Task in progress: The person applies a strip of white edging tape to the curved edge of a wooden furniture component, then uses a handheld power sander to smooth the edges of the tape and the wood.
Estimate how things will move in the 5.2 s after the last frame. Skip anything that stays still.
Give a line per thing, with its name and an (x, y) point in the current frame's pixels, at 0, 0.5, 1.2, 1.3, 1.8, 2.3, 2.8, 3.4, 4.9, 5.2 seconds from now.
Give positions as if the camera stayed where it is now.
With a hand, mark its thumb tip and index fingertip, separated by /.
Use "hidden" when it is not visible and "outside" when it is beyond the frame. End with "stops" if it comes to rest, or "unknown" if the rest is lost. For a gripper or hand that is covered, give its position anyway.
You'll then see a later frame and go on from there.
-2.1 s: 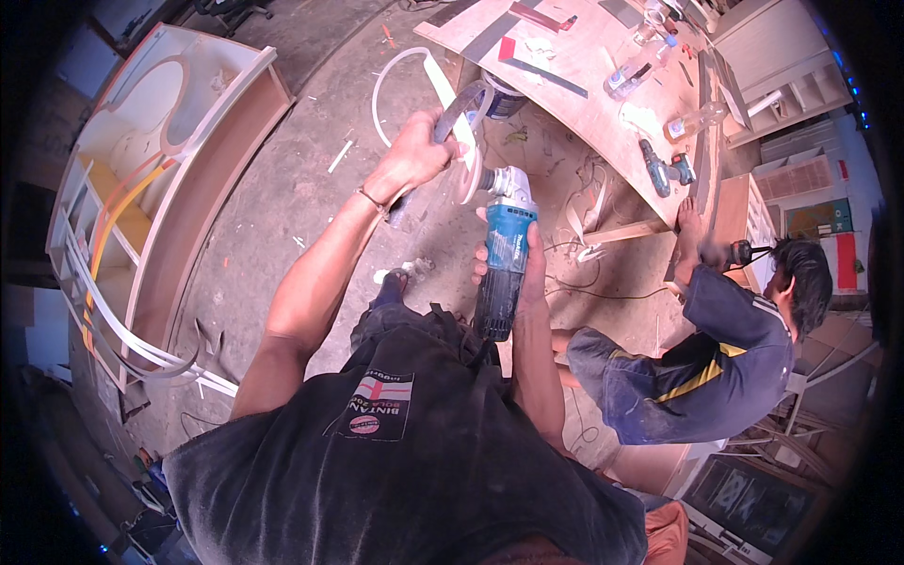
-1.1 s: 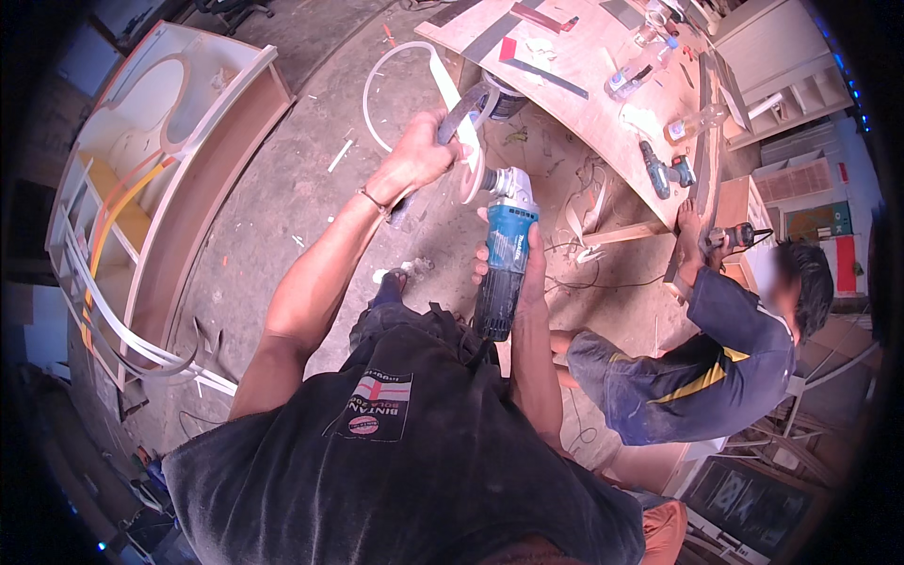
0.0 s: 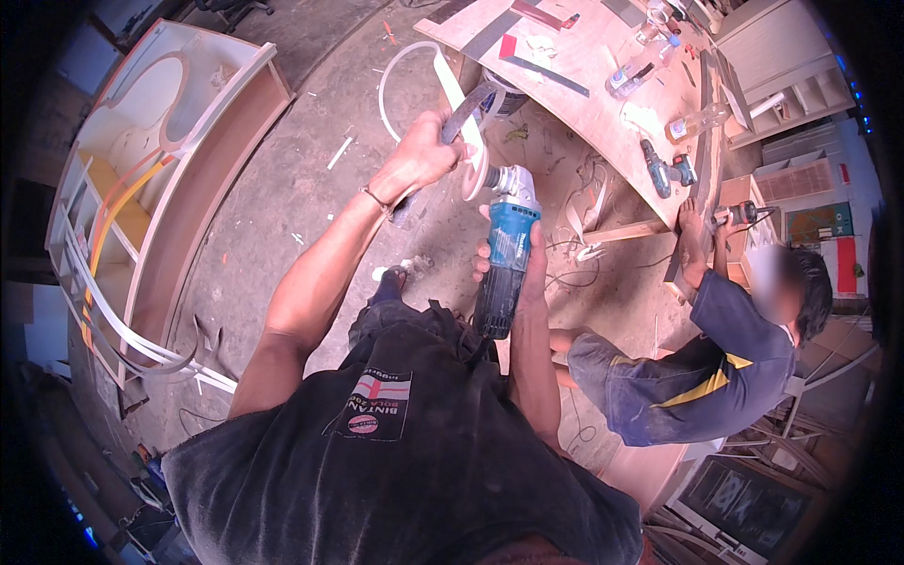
blue angle grinder with sanding disc: (508, 240) (509, 239) (508, 240) (508, 240) (508, 240) (507, 235) (491, 207) (564, 137) (603, 114) (603, 112)
white edging tape strip: (391, 62) (384, 63) (392, 65) (388, 67) (384, 72) (355, 70) (275, 56) (318, 49) (390, 44) (384, 25)
long flat metal file: (452, 127) (452, 127) (450, 129) (450, 129) (447, 140) (390, 132) (328, 115) (261, 109) (355, 62) (370, 50)
left hand: (471, 150)/(468, 139) (471, 150)/(467, 137) (469, 152)/(466, 142) (469, 152)/(465, 144) (471, 162)/(463, 152) (421, 141)/(412, 136) (355, 108)/(350, 107) (277, 91)/(274, 93) (339, 25)/(345, 26) (346, 14)/(354, 16)
right hand: (544, 222)/(485, 210) (544, 221)/(485, 209) (544, 222)/(485, 209) (545, 221)/(485, 209) (543, 221)/(484, 209) (546, 226)/(490, 206) (527, 217)/(491, 197) (583, 142)/(556, 141) (591, 128)/(603, 133) (589, 126)/(605, 138)

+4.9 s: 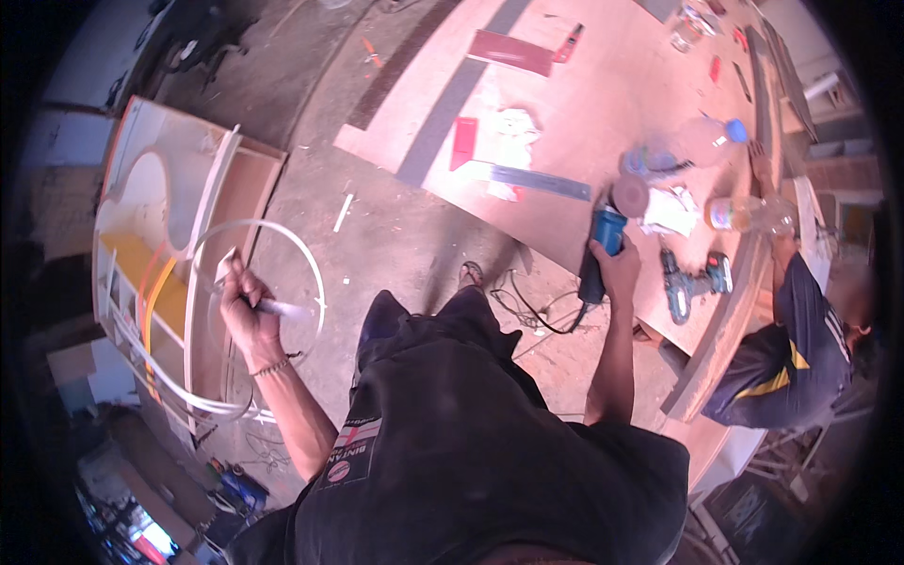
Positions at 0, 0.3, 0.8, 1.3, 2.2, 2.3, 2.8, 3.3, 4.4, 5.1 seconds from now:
blue angle grinder with sanding disc: (606, 237) (606, 238) (382, 219) hidden hidden hidden hidden hidden hidden hidden
white edging tape strip: (294, 240) (273, 224) (181, 270) (144, 220) (129, 66) (137, 53) (132, 44) (125, 29) (104, 49) (105, 63)
long flat metal file: (261, 304) (270, 280) (233, 229) (177, 150) (162, 17) (161, 17) (146, 18) (135, 13) (99, 57) (101, 68)
left hand: (225, 265)/(235, 248) (227, 235)/(238, 229) (229, 191)/(239, 194) (184, 127)/(187, 130) outside (166, 2)/(172, 0) (148, 8)/(151, 6) (137, 4)/(141, 1) (93, 59)/(99, 55) (96, 67)/(103, 66)
right hand: (593, 243)/(614, 236) (588, 248)/(614, 247) (244, 166)/(254, 150) (188, 116)/(191, 113) outside outside (152, 1)/(153, 2) outside (110, 49)/(111, 53) (106, 66)/(103, 67)

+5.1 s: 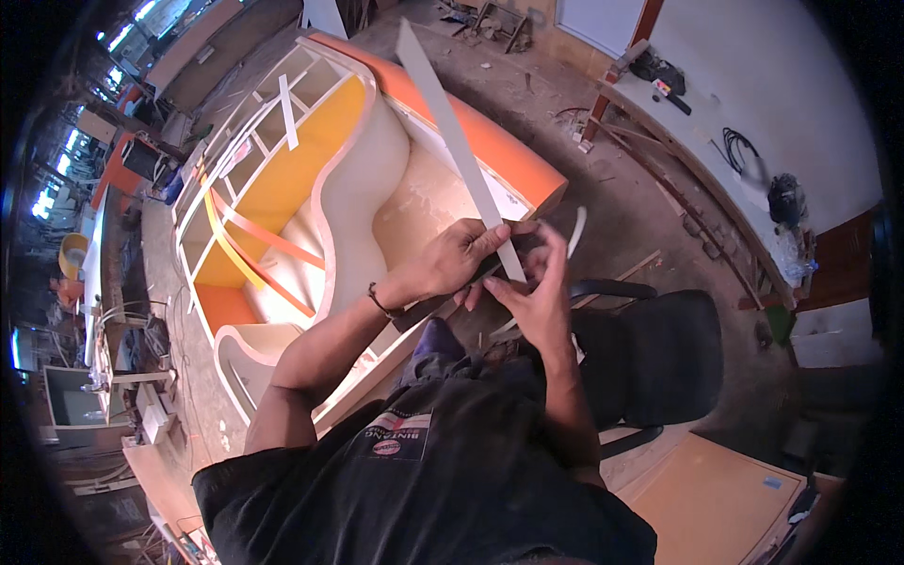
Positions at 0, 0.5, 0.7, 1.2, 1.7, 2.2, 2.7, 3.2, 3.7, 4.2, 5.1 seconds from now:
white edging tape strip: (514, 271) (556, 212) (530, 161) (513, 68) (509, 94) (474, 146) (462, 154) (458, 146) (452, 141) stops
long flat metal file: (473, 271) (508, 213) (595, 178) (605, 109) (584, 128) (513, 149) (491, 156) (492, 155) (500, 163) (497, 161) (499, 169)
left hand: (510, 230)/(522, 243) (549, 165)/(547, 213) (533, 128)/(548, 151) (484, 34)/(516, 50) (433, 40)/(456, 42) (410, 107)/(412, 109) (401, 117)/(398, 119) (400, 113)/(399, 115) (396, 109)/(395, 112) stops
right hand: (496, 277)/(531, 229) (562, 234)/(574, 191) (600, 184)/(609, 173) (598, 130)/(597, 131) (575, 144)/(569, 165) (506, 157)/(504, 159) (484, 162)/(483, 161) (487, 160)/(486, 159) (495, 168)/(494, 168) (491, 165)/(491, 166) (492, 173)/(492, 174)

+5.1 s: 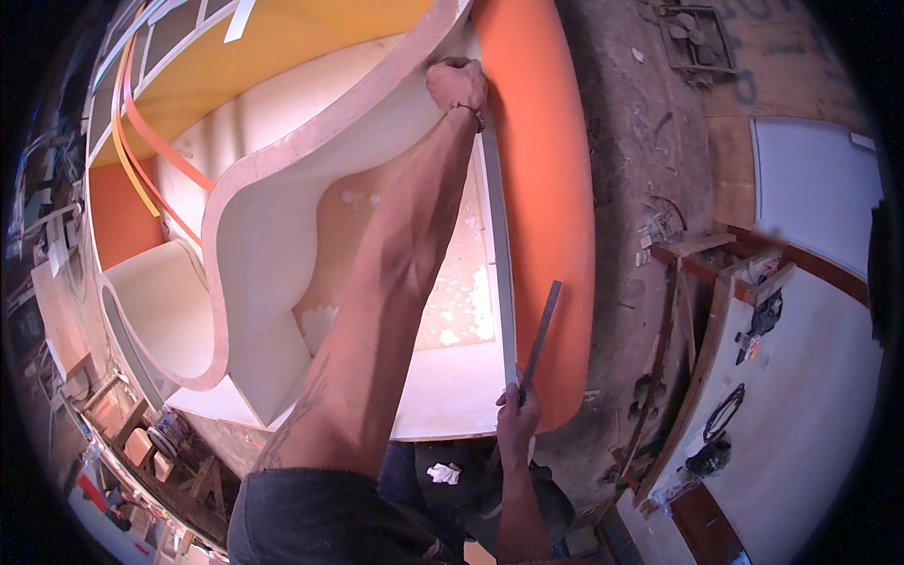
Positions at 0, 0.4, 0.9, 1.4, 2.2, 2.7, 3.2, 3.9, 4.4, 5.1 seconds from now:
white edging tape strip: (504, 282) (502, 277) (503, 281) (506, 294) (505, 294) (509, 292) (507, 286) (508, 291) (503, 483) outside
long flat metal file: (525, 384) (522, 384) (526, 387) (521, 390) (526, 381) (530, 382) (530, 380) (543, 386) (546, 544) outside
left hand: (472, 66)/(468, 65) (472, 66)/(467, 67) (469, 65)/(464, 65) (472, 66)/(465, 66) (466, 70)/(460, 66) (473, 82)/(468, 68) (467, 76)/(467, 65) (468, 82)/(464, 83) (381, 205)/(396, 215) unknown
right hand: (513, 387)/(513, 371) (509, 389)/(511, 374) (513, 391)/(515, 374) (512, 391)/(514, 374) (516, 382)/(516, 368) (518, 383)/(517, 372) (516, 384)/(519, 369) (527, 410)/(530, 391) (532, 560)/(537, 542) outside

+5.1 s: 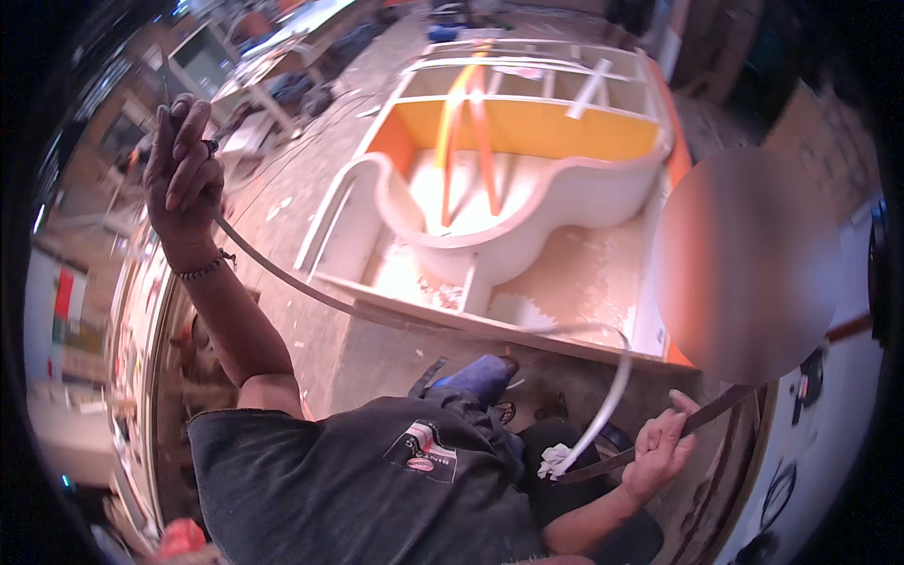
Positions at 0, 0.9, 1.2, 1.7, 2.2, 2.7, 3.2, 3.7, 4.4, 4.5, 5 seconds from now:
blue angle grinder with sanding disc: hidden (158, 233) (158, 233) (158, 233) (158, 233) (158, 233) (162, 237) (176, 201) (168, 189) stops
white edging tape strip: (424, 328) (163, 399) (126, 317) (141, 276) (146, 274) (145, 274) (168, 224) (188, 198) (171, 192) (179, 176) (165, 191)
long flat metal file: (678, 428) (176, 344) (167, 339) (114, 268) (114, 288) (139, 275) (164, 231) (184, 204) (167, 194) stops
left hand: (165, 115)/(180, 121) (141, 354)/(154, 356) (124, 321)/(135, 324) (117, 263)/(121, 262) (119, 282)/(119, 285) (144, 269)/(146, 270) (166, 227)/(168, 227) (186, 198)/(188, 199) (170, 190)/(172, 192) stops
right hand: (679, 410)/(670, 392) (179, 354)/(178, 348) (171, 345)/(167, 337) (160, 268)/(157, 260) (180, 214)/(182, 207) (165, 235)/(156, 232) (164, 236)/(163, 236) (179, 201)/(176, 209) (164, 193)/(168, 194) stops

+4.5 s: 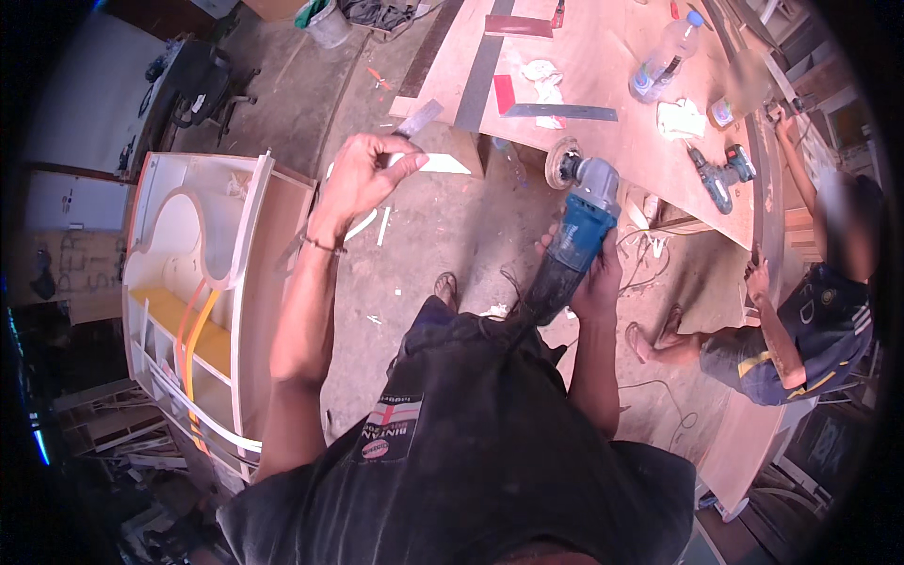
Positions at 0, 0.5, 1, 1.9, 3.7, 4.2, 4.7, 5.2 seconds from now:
blue angle grinder with sanding disc: (578, 236) (584, 254) (575, 276) (547, 274) hidden (624, 290) (696, 285) (726, 282)
white edging tape strip: (364, 222) (459, 165) (404, 192) (453, 187) (475, 183) (515, 207) (572, 215) (651, 222)
long flat metal file: (405, 130) (436, 126) (441, 143) (447, 144) (456, 141) (504, 162) (559, 174) (639, 185)
left hand: (420, 161)/(417, 158) (449, 158)/(447, 154) (452, 179)/(434, 175) (453, 180)/(429, 172) (472, 173)/(458, 169) (513, 197)/(495, 192) (566, 204)/(548, 205) (648, 212)/(633, 210)
right hand: (617, 228)/(565, 214) (628, 234)/(568, 231) (603, 263)/(557, 259) (567, 250)/(529, 253) unknown

